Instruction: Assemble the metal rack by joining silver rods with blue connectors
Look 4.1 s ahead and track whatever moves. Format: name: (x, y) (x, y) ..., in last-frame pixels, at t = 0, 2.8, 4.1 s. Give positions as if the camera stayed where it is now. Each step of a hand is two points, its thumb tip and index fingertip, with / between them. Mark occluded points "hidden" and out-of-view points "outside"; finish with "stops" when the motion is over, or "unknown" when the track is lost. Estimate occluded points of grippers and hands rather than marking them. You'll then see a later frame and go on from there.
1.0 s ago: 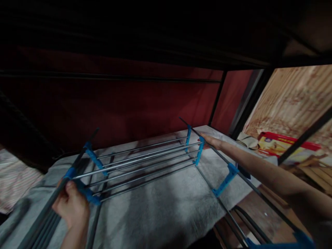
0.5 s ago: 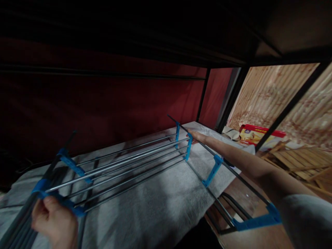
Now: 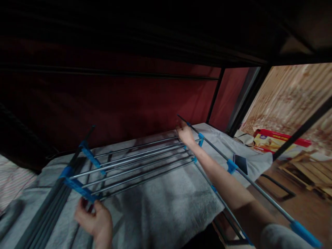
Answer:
silver metal rod: hidden (146, 134) (147, 176)
right hand: (177, 127)/(174, 123) (149, 134)/(147, 135) (176, 172)/(168, 172)

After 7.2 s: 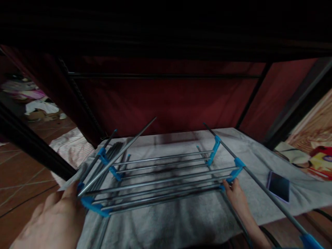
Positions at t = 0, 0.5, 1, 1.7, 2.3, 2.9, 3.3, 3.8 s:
silver metal rod: hidden (139, 168) (151, 160) stops
right hand: (225, 182)/(227, 181) (209, 189)/(204, 185) (226, 164)/(219, 165) unknown

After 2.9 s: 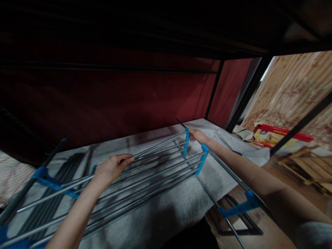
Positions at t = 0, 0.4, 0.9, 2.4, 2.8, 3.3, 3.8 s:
metal rack with blue connectors: (141, 187) (141, 186) (141, 185) (136, 193) (136, 193) (139, 191) (141, 190)
silver metal rod: (119, 166) (119, 166) (119, 166) (126, 156) (135, 155) (139, 151) (140, 152)
right hand: (187, 128)/(186, 134) (187, 129)/(186, 135) (186, 128)/(187, 135) (182, 142)/(177, 138) (177, 142)/(176, 143) stops

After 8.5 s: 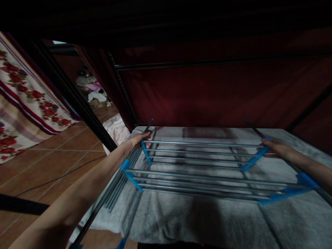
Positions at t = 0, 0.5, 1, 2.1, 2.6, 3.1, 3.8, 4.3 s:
left hand: (153, 133)/(150, 136) (150, 129)/(150, 137) (146, 130)/(150, 135) (152, 137)/(149, 138) (152, 132)/(148, 138) (151, 133)/(148, 140) (151, 135)/(148, 140) (153, 139)/(149, 139)

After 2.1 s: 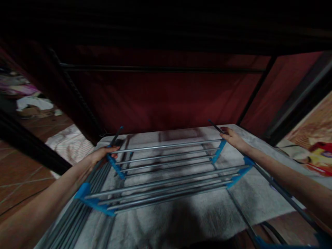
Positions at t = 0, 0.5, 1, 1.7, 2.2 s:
right hand: (220, 134)/(219, 130) (201, 147)/(202, 147) (196, 147)/(200, 149) stops

